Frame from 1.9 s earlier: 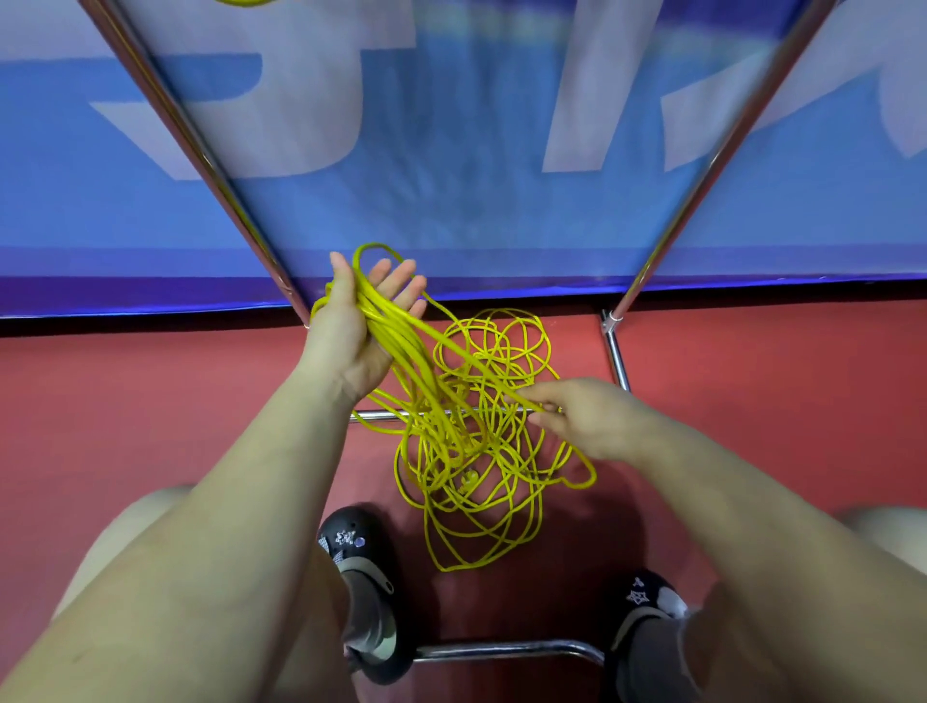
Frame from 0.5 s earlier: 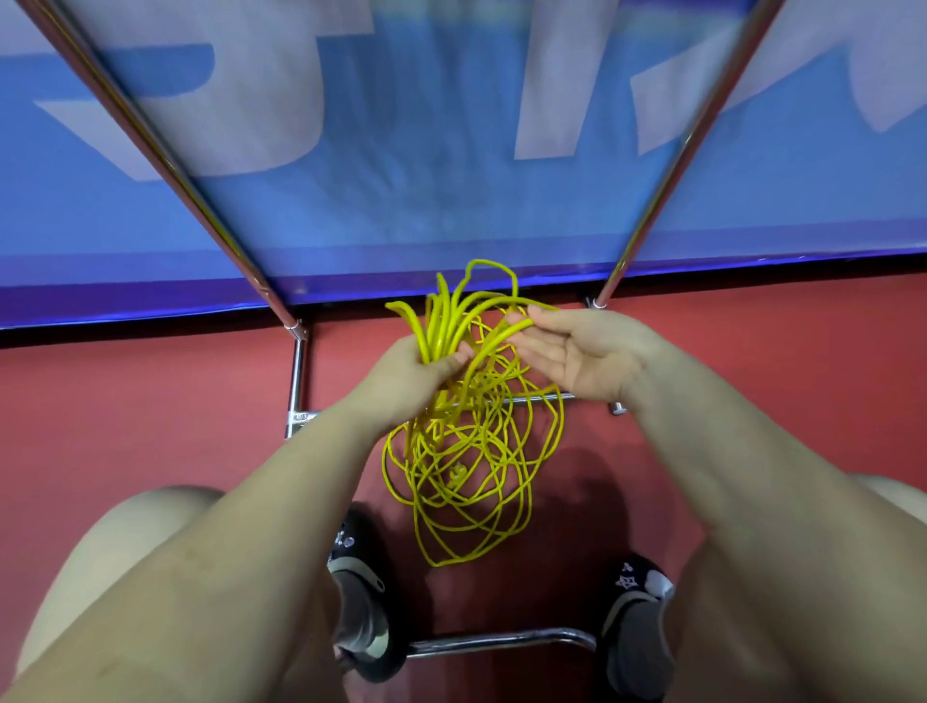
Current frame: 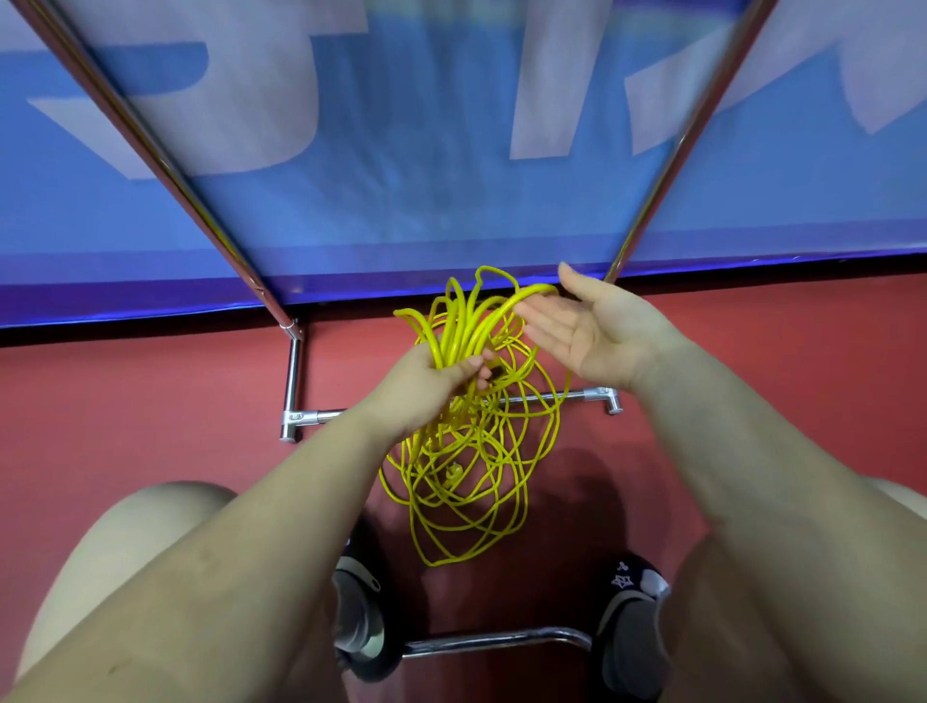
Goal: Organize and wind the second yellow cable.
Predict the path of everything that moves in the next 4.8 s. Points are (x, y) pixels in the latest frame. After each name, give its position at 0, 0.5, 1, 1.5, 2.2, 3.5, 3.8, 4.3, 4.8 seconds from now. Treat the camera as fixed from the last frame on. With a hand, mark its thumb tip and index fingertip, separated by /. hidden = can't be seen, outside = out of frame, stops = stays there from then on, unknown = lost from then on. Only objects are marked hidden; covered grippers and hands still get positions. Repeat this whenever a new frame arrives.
yellow extension cable: (461, 406) (439, 399) (417, 390) (421, 402) (458, 401) (411, 562) (399, 500) (398, 390) (406, 388)
left hand: (480, 356)/(495, 357) (420, 293)/(433, 293) (336, 266)/(350, 261) (428, 314)/(436, 311) (472, 324)/(481, 320) (446, 418)/(468, 398) (440, 368)/(454, 362) (382, 283)/(387, 283) (398, 304)/(407, 291)
right hand: (549, 269)/(531, 290) (464, 397)/(470, 385) (497, 405)/(516, 408) (533, 290)/(531, 293) (499, 364)/(491, 343) (597, 219)/(582, 235) (505, 333)/(493, 314) (440, 415)/(454, 413) (453, 326)/(450, 326)

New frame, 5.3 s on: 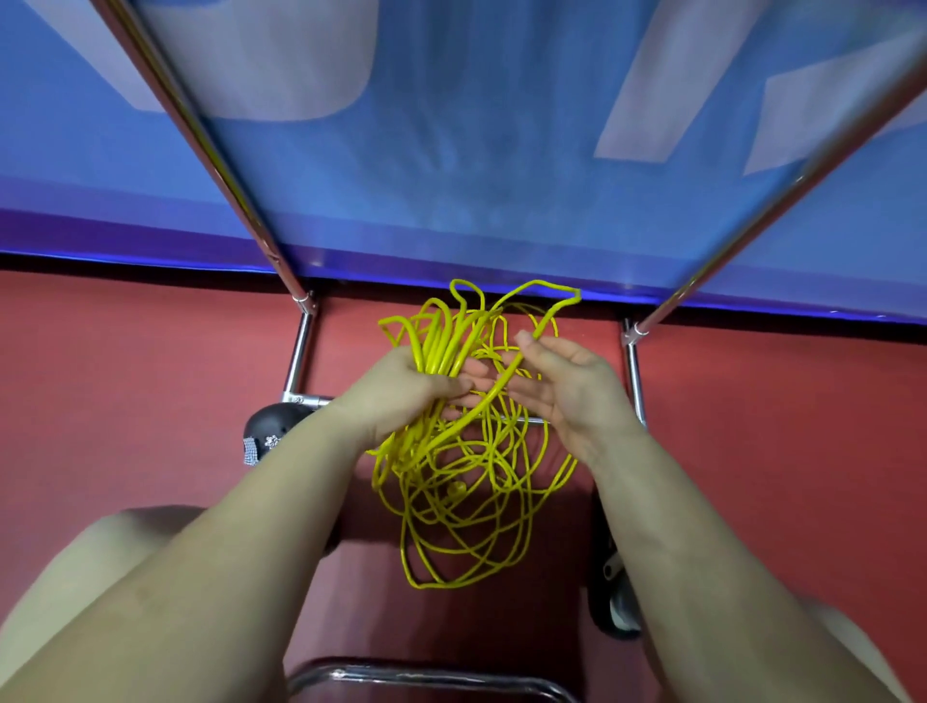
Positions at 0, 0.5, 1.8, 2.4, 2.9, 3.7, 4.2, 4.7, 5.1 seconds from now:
yellow extension cable: (442, 432) (444, 436) (423, 437) (441, 440) (451, 451) (416, 448) (412, 461) (338, 608) (358, 680)
left hand: (472, 383)/(488, 369) (472, 370)/(488, 369) (327, 296)/(342, 285) (435, 374)/(453, 363) (488, 393)/(505, 393) (413, 323)/(427, 330) (393, 266)/(403, 271) (268, 53)/(287, 71) (464, 213)/(495, 225)
right hand: (517, 333)/(515, 336) (507, 330)/(501, 313) (552, 395)/(559, 409) (538, 343)/(538, 348) (566, 335)/(565, 340) (458, 404)/(482, 409) (492, 467)/(499, 463) (702, 354)/(733, 364) outside

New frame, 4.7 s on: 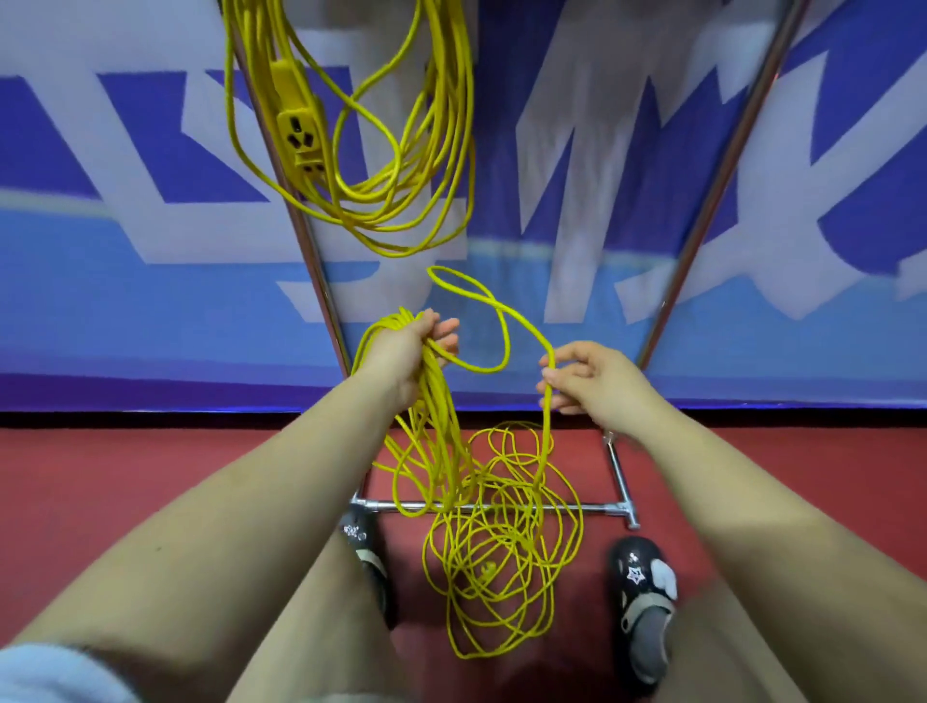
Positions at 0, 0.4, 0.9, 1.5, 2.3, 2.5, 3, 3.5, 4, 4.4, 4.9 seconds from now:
yellow extension cable: (452, 464) (462, 478) (472, 480) (462, 465) (454, 473) (464, 477) (471, 477) (466, 471) (468, 471) (466, 478) (454, 481)
left hand: (433, 314)/(441, 319) (482, 343)/(488, 344) (507, 358)/(513, 358) (460, 310)/(468, 309) (453, 320)/(460, 318) (479, 343)/(489, 344) (505, 360)/(509, 361) (456, 328)/(464, 331) (454, 326)/(461, 327) (426, 318)/(434, 320) (450, 334)/(456, 331)
right hand: (543, 371)/(543, 368) (514, 298)/(518, 309) (532, 260)/(528, 263) (492, 362)/(498, 368) (526, 321)/(513, 320) (524, 291)/(521, 300) (512, 276)/(511, 294) (471, 396)/(487, 385) (482, 364)/(488, 376) (520, 439)/(539, 453) (522, 333)/(513, 340)

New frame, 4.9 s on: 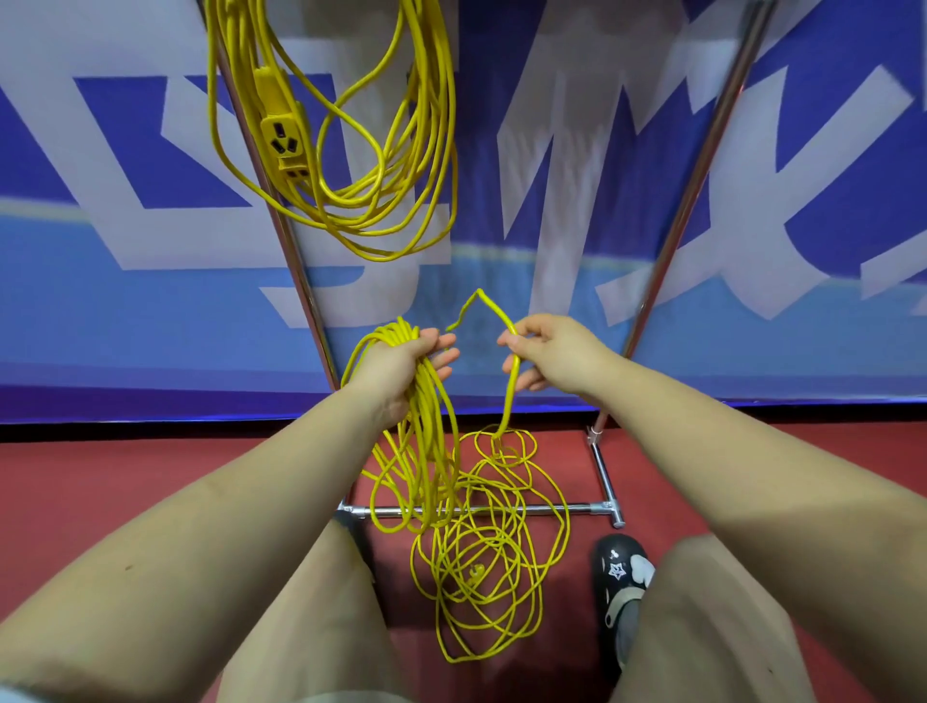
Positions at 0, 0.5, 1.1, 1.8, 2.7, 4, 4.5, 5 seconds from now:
yellow extension cable: (442, 481) (463, 475) (438, 500) (433, 511) (446, 514) (470, 483) (465, 481) (460, 479)
left hand: (436, 336)/(441, 334) (481, 355)/(487, 350) (435, 362)/(441, 362) (457, 389)/(465, 390) (431, 379)/(442, 382) (487, 452)/(494, 445) (463, 414)/(468, 411) (455, 416)/(459, 411)
right hand: (506, 335)/(497, 341) (497, 274)/(495, 287) (471, 435)/(471, 425) (496, 327)/(497, 344) (447, 467)/(458, 461) (522, 387)/(513, 393) (481, 453)/(472, 453) (473, 448)/(475, 439)

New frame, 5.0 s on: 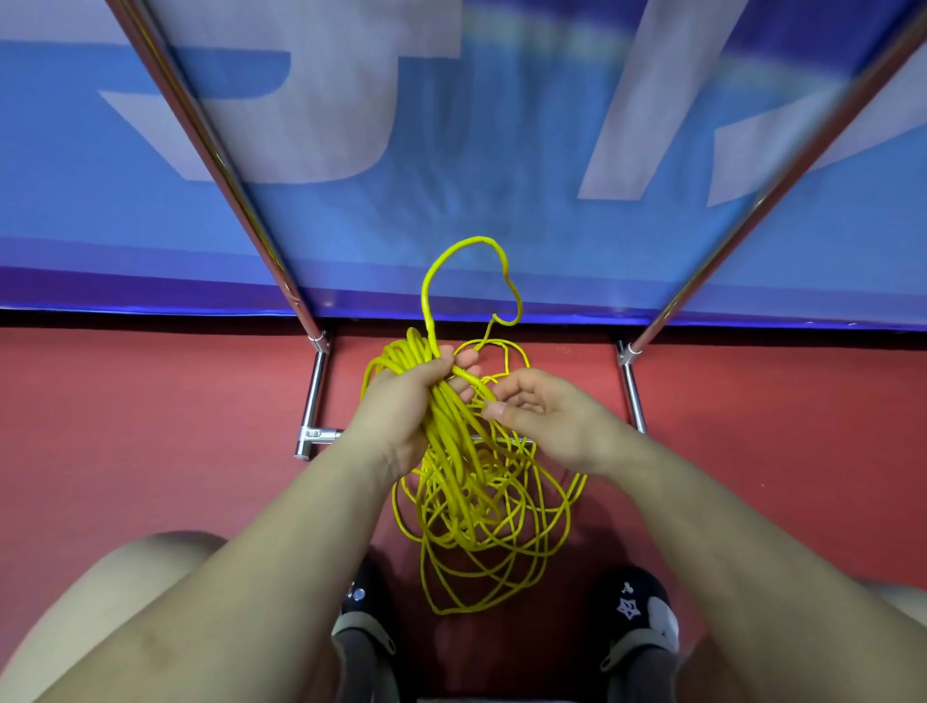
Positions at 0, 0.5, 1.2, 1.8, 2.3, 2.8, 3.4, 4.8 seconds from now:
yellow extension cable: (461, 464) (450, 465) (439, 478) (441, 462) (418, 464) (435, 468) (455, 476) (418, 457)
left hand: (456, 355)/(464, 349) (407, 332)/(418, 339) (422, 365)/(409, 346) (365, 309)/(387, 312) (327, 301)/(337, 319) (427, 347)/(438, 359) (437, 337)/(472, 351) (342, 268)/(369, 273)
right hand: (484, 409)/(488, 399) (542, 421)/(530, 419) (558, 354)/(544, 355) (549, 393)/(582, 432) (567, 395)/(580, 421) (546, 342)/(540, 349) (447, 437)/(442, 420) (432, 461)/(426, 429)

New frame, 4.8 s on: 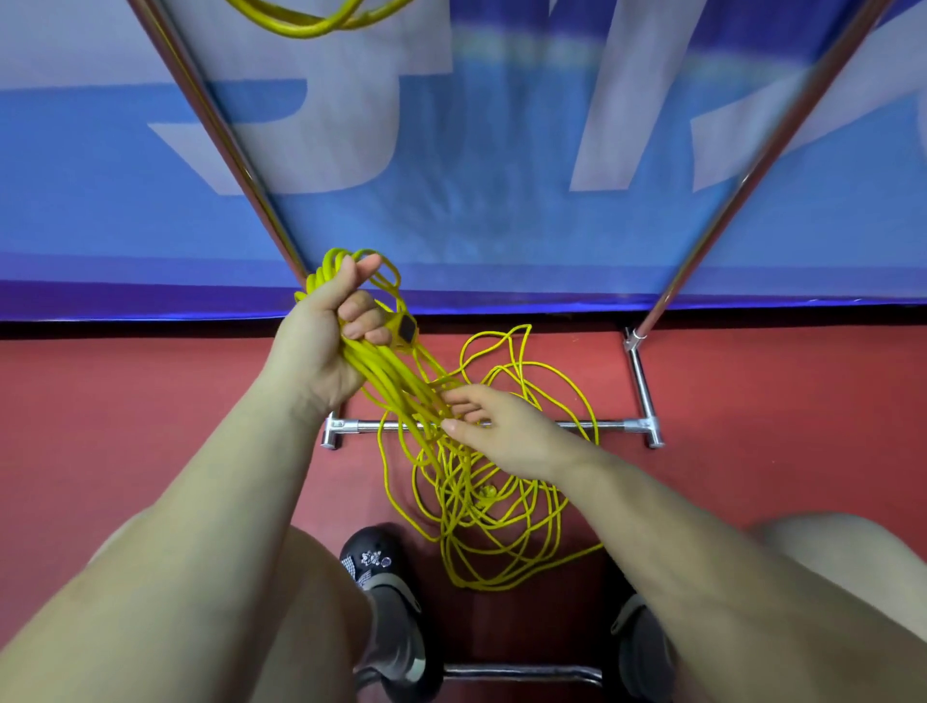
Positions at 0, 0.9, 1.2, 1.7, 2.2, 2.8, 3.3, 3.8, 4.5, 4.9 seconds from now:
yellow extension cable: (427, 420) (444, 433) (446, 428) (476, 430) (462, 437) (449, 418) (442, 425) (466, 427) stops
left hand: (356, 258)/(379, 261) (319, 284)/(334, 302) (401, 312)/(414, 328) (492, 365)/(505, 370) (449, 321)/(457, 322) (403, 300)/(411, 306) (372, 285)/(396, 291) (483, 338)/(501, 346) (497, 368)/(506, 368) (458, 321)/(469, 326)
right hand: (441, 426)/(436, 401) (559, 376)/(559, 381) (540, 312)/(534, 329) (579, 279)/(569, 271) (475, 401)/(476, 384) (519, 402)/(551, 410) (539, 333)/(531, 330) (523, 320)/(523, 311) (546, 297)/(539, 289) (505, 420)/(488, 391)

